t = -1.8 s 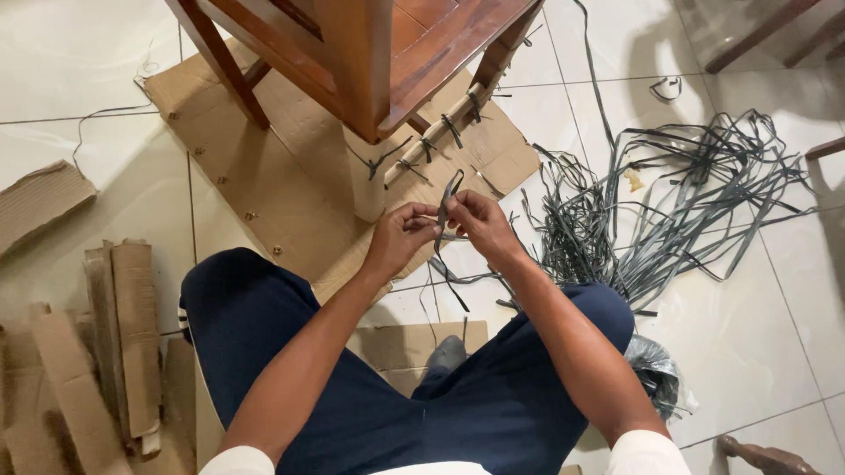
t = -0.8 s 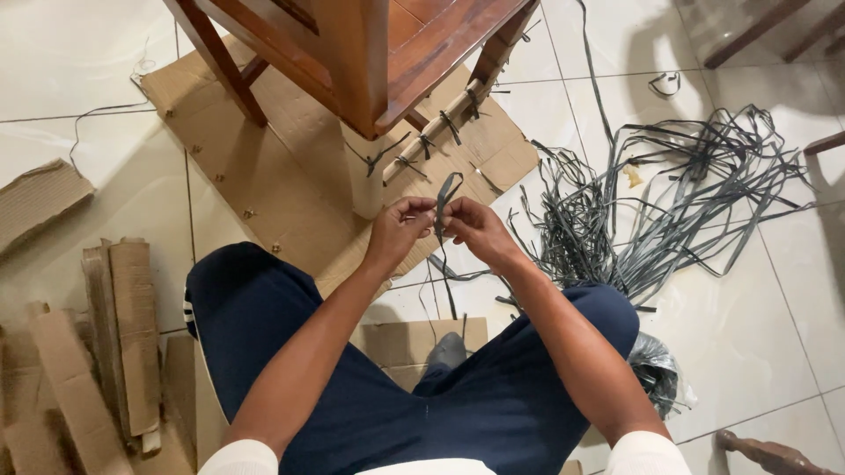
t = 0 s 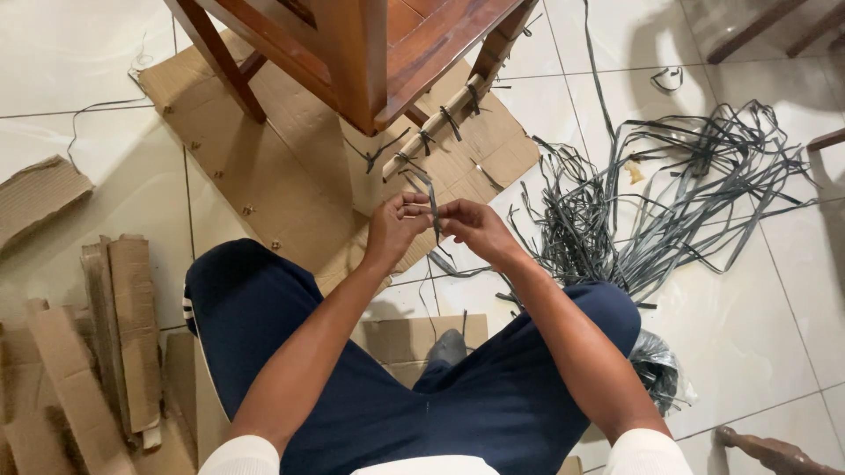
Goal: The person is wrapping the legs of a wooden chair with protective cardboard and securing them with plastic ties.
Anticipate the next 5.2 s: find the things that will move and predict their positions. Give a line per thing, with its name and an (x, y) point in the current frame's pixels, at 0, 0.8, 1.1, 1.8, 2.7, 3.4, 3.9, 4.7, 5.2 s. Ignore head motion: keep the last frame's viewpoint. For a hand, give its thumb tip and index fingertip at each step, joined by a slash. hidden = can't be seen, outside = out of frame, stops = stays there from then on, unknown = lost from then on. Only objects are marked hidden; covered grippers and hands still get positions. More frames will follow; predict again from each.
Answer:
dark plastic tie strip: (434, 216) (434, 215) (437, 215) (496, 180) (611, 155) (425, 221) (406, 215) (394, 141) (376, 157)
dark plastic tie strip: hidden hidden hidden (422, 203) (383, 222) (381, 239) (380, 258) stops
left hand: (431, 216)/(427, 200) (434, 219)/(425, 202) (431, 216)/(426, 199) (400, 214)/(403, 204) (366, 245)/(365, 239) (410, 207)/(422, 209) (394, 208)/(400, 210) (336, 146)/(336, 121) (336, 160)/(336, 163)
right hand: (442, 223)/(436, 216) (440, 224)/(440, 224) (447, 221)/(445, 224) (528, 177)/(522, 178) (622, 159)/(616, 163) (445, 234)/(448, 238) (412, 219)/(413, 225) (404, 140)/(403, 137) (392, 156)/(391, 152)

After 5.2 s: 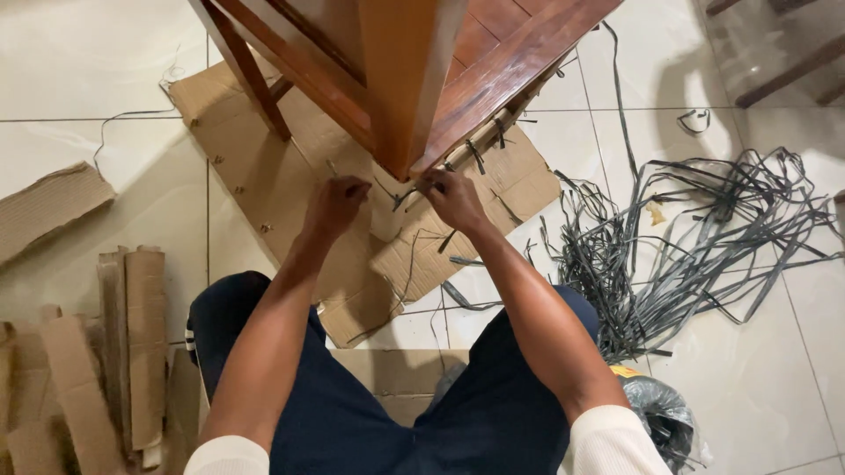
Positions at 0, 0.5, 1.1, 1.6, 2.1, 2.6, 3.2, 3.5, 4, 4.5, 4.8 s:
dark plastic tie strip: (407, 186) (371, 198) (394, 238) (393, 242) (402, 238) (403, 233) (401, 233) stops
left hand: (367, 187)/(366, 188) (364, 214)/(359, 214) (395, 235)/(395, 234) (399, 236)/(398, 239) (401, 241)/(402, 242) (395, 247)/(398, 238) (393, 237)/(398, 241) (392, 236)/(395, 236) (391, 231)/(397, 236) (393, 236)/(394, 238) (393, 241)/(390, 239)
right hand: (423, 186)/(422, 182) (423, 208)/(426, 212) (407, 250)/(410, 251) (404, 268)/(398, 268) (406, 237)/(407, 229) (402, 229)/(408, 229) (405, 243)/(412, 246) (411, 256)/(410, 247) (400, 259)/(411, 246) (402, 242)/(406, 234) (403, 245)/(396, 231)

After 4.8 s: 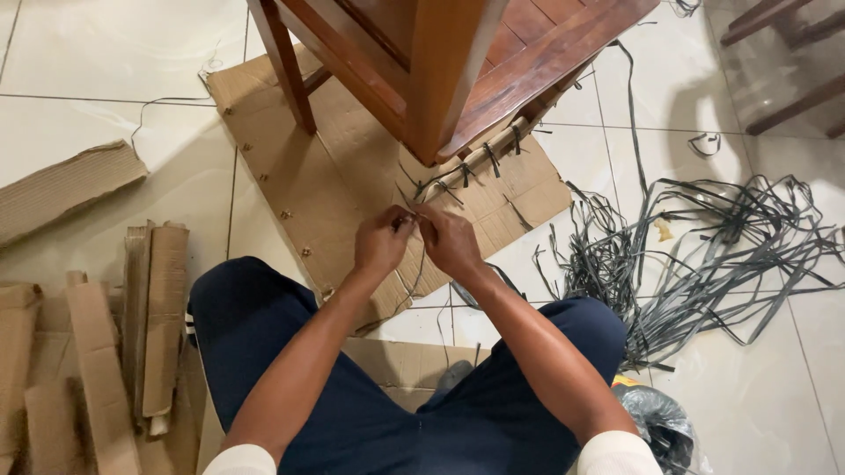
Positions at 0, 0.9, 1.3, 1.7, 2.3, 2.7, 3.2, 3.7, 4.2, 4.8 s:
left hand: (411, 218)/(407, 216) (405, 206)/(408, 213) (408, 210)/(409, 212) (410, 216)/(413, 206) (408, 219)/(398, 218) (394, 207)/(388, 210) (388, 202)/(384, 204) (386, 208)/(391, 203) (411, 223)/(413, 222) (417, 227)/(415, 225)
right hand: (421, 219)/(416, 206) (416, 215)/(420, 212) (420, 206)/(420, 208) (421, 214)/(420, 213) (423, 208)/(428, 204) (429, 201)/(434, 204) (431, 198)/(435, 201) (429, 208)/(434, 209) (415, 232)/(417, 232) (418, 212)/(421, 214)

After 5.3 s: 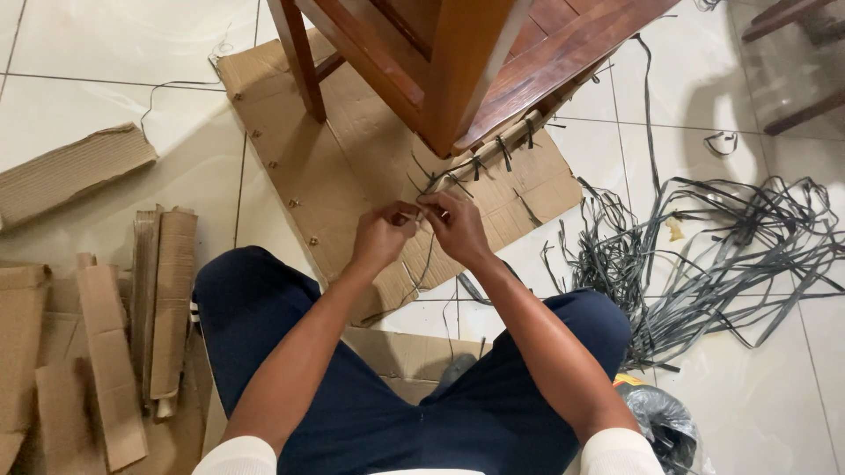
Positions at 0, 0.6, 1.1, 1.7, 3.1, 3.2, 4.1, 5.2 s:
dark plastic tie strip: (422, 205) (421, 197) (422, 197) (420, 197) (429, 188) stops
left hand: (417, 223)/(414, 215) (409, 195)/(418, 206) (416, 199)/(418, 205) (414, 199)/(418, 205) (415, 210)/(414, 207) (413, 211)/(415, 207) (418, 217)/(417, 211) (419, 239)/(416, 233)
right hand: (423, 208)/(422, 201) (424, 208)/(423, 199) (425, 206)/(428, 198) (428, 209)/(425, 198) (440, 189)/(443, 201) (440, 189)/(443, 199) (500, 161)/(483, 153) (417, 289)/(422, 266)

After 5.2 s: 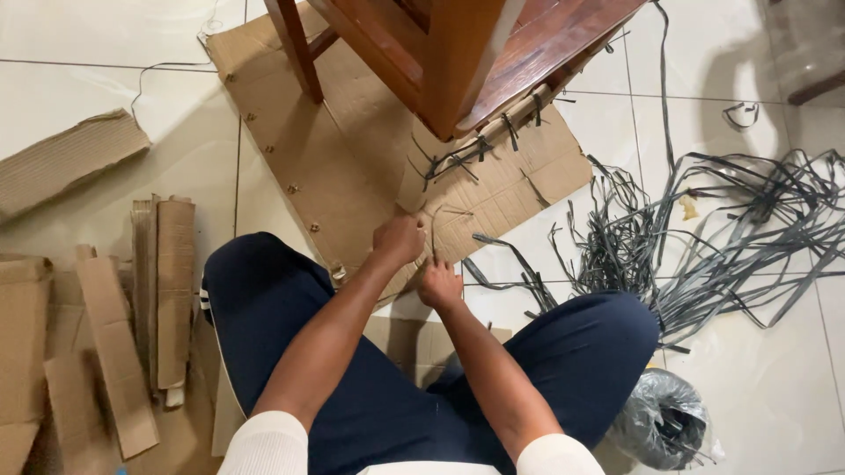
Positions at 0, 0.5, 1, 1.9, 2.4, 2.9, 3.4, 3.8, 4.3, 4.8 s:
dark plastic tie strip: (433, 245) (428, 235) (436, 249) (445, 254) (449, 234) (442, 223) (454, 143) (420, 159) (401, 165) (401, 189)
left hand: (423, 233)/(420, 225) (426, 233)/(417, 238) (434, 214)/(424, 225) (432, 203)/(434, 209) (439, 207)/(444, 214) (387, 174)/(392, 177) (409, 145)/(414, 129) (406, 152)/(408, 151) (386, 173)/(382, 172) (401, 193)/(397, 194)
right hand: (422, 282)/(426, 258) (428, 243)/(426, 238) (436, 269)/(440, 269) (495, 233)/(488, 234) (455, 235)/(450, 233) (497, 215)/(497, 220) (465, 146)/(458, 142) (437, 159)/(431, 147) (442, 173)/(441, 178) (437, 198)/(438, 207)

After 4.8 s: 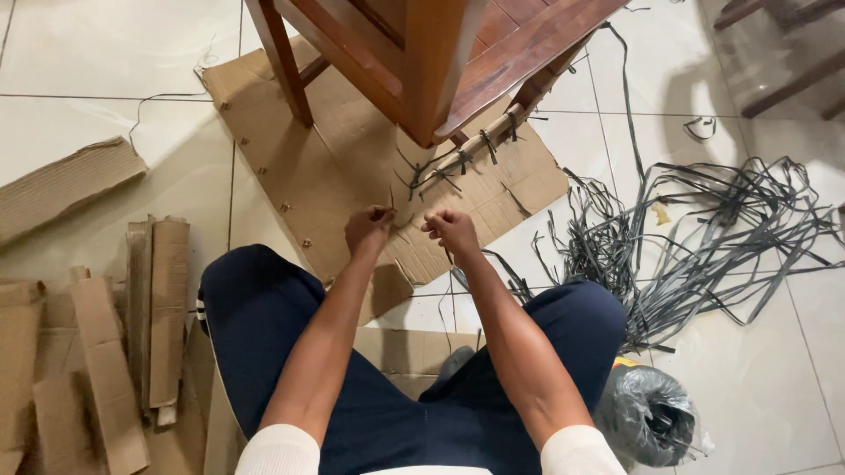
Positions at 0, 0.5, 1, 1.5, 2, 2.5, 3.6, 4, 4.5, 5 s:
dark plastic tie strip: (393, 207) (406, 225) (407, 229) (405, 225) (401, 222) (401, 214) (408, 207) stops
left hand: (393, 212)/(390, 213) (404, 220)/(404, 219) (409, 225)/(405, 227) (409, 227)/(405, 226) (396, 229)/(394, 228) (398, 216)/(393, 217) (407, 216)/(409, 209) (394, 218)/(394, 216) (397, 217)/(397, 209) (389, 208)/(386, 209)
right hand: (428, 215)/(430, 224) (409, 234)/(413, 239) (406, 246)/(410, 241) (406, 216)/(411, 218) (408, 221)/(406, 212) (406, 219)/(404, 216) (411, 214)/(413, 221) (416, 218)/(419, 214) (426, 205)/(434, 209) (428, 204)/(435, 205)

